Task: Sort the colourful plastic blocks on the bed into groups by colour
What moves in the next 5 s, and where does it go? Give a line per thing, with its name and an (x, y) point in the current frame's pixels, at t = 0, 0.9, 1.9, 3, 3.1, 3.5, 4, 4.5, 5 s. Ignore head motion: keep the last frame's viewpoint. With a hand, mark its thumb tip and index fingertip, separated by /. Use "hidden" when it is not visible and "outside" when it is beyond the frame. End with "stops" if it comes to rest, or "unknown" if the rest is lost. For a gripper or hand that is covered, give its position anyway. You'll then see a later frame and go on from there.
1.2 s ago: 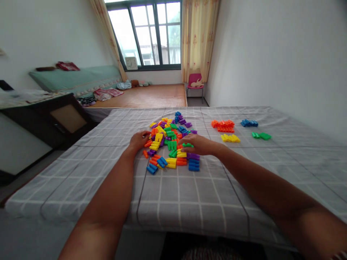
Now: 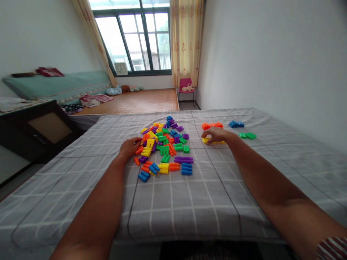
yellow plastic block: (150, 143) (154, 146) (229, 133) (230, 141) stops
yellow plastic block: hidden hidden (154, 140) (154, 140) (154, 140) (157, 138) (196, 145) (195, 145) (211, 134)
left hand: (140, 142)/(143, 140) (142, 144)/(145, 140) (140, 142)/(144, 140) (149, 142)/(149, 136) (147, 142)/(148, 136) (140, 138)/(143, 136) (138, 139)/(141, 138) stops
right hand: (208, 144)/(202, 139) (155, 150)/(151, 145) (227, 131)/(231, 131) (169, 139)/(163, 137) (160, 142)/(152, 139) (159, 139)/(160, 138) (194, 142)/(195, 142) (199, 149)/(193, 146) (212, 137)/(209, 133)

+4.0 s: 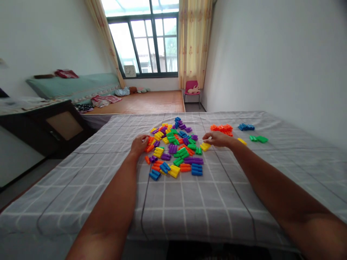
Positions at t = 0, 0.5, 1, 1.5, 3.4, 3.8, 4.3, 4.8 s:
yellow plastic block: (205, 146) (204, 146) (220, 136) (217, 139) stops
yellow plastic block: hidden hidden hidden hidden hidden (210, 128) (226, 136) (225, 138)
right hand: (204, 143)/(203, 143) (208, 150)/(202, 147) (222, 139)/(218, 135) (213, 138)/(211, 135) unknown

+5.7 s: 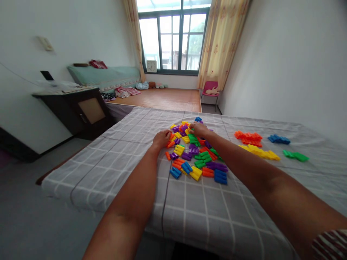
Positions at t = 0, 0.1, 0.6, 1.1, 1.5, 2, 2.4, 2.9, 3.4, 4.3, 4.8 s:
yellow plastic block: (190, 131) (189, 130) (254, 130) (249, 160) (244, 156) hidden hidden hidden (246, 156) stops
yellow plastic block: (185, 139) (185, 139) (185, 139) (185, 139) (185, 139) (185, 139) (185, 139) (196, 130) (259, 159) stops
yellow plastic block: (196, 173) (196, 173) (196, 173) (196, 173) (196, 173) (196, 173) (196, 173) (196, 173) (196, 173) (192, 169) (241, 153)
right hand: (191, 131)/(190, 129) (191, 131)/(191, 129) (247, 134)/(255, 134) (253, 166)/(251, 160) (249, 160)/(249, 158) (215, 145)/(213, 145) (184, 143)/(184, 139) (200, 137)/(196, 129) (262, 164)/(257, 158) (195, 177)/(189, 167) (242, 160)/(238, 150)

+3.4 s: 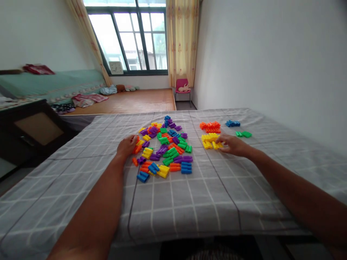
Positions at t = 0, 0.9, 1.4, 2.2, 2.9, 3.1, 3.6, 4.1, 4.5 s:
yellow plastic block: (163, 171) (160, 170) (201, 143) (214, 145) (223, 145) stops
yellow plastic block: (147, 153) (147, 153) (147, 153) (147, 153) (147, 154) (157, 148) (241, 144) (235, 145) (229, 146)
right hand: (219, 148)/(216, 145) (163, 177)/(156, 169) (202, 150)/(199, 141) (202, 149)/(199, 147) (150, 156)/(142, 152) (160, 153)/(153, 146) (239, 147)/(231, 142) (236, 148)/(232, 144) (223, 139)/(219, 137)

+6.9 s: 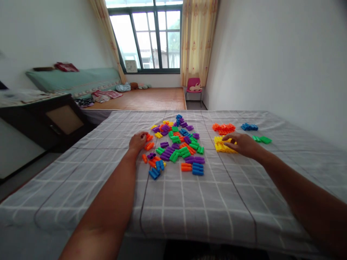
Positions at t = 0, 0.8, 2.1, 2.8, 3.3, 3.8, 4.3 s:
purple plastic block: (196, 136) hidden (191, 152) (266, 143) (271, 154) (273, 156) (273, 156)
right hand: (224, 144)/(222, 142) (165, 134)/(160, 130) (191, 158)/(183, 151) (262, 149)/(256, 142) (275, 157)/(267, 150) (269, 143)/(263, 137) (252, 134)/(249, 130)

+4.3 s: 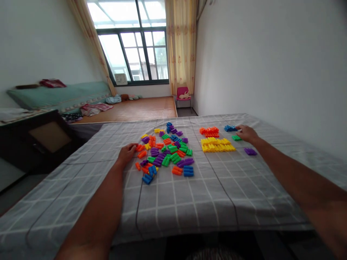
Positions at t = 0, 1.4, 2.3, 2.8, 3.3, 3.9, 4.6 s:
green plastic block: (183, 146) (247, 136) stops
green plastic block: hidden (183, 144) (183, 144) (176, 145) (249, 128) (248, 134) (248, 134)
right hand: (233, 134)/(231, 131) (251, 134)/(249, 135) (201, 141)/(197, 139) (173, 147)/(171, 142) (248, 129)/(247, 124) (251, 137)/(243, 133) (198, 143)/(193, 143)

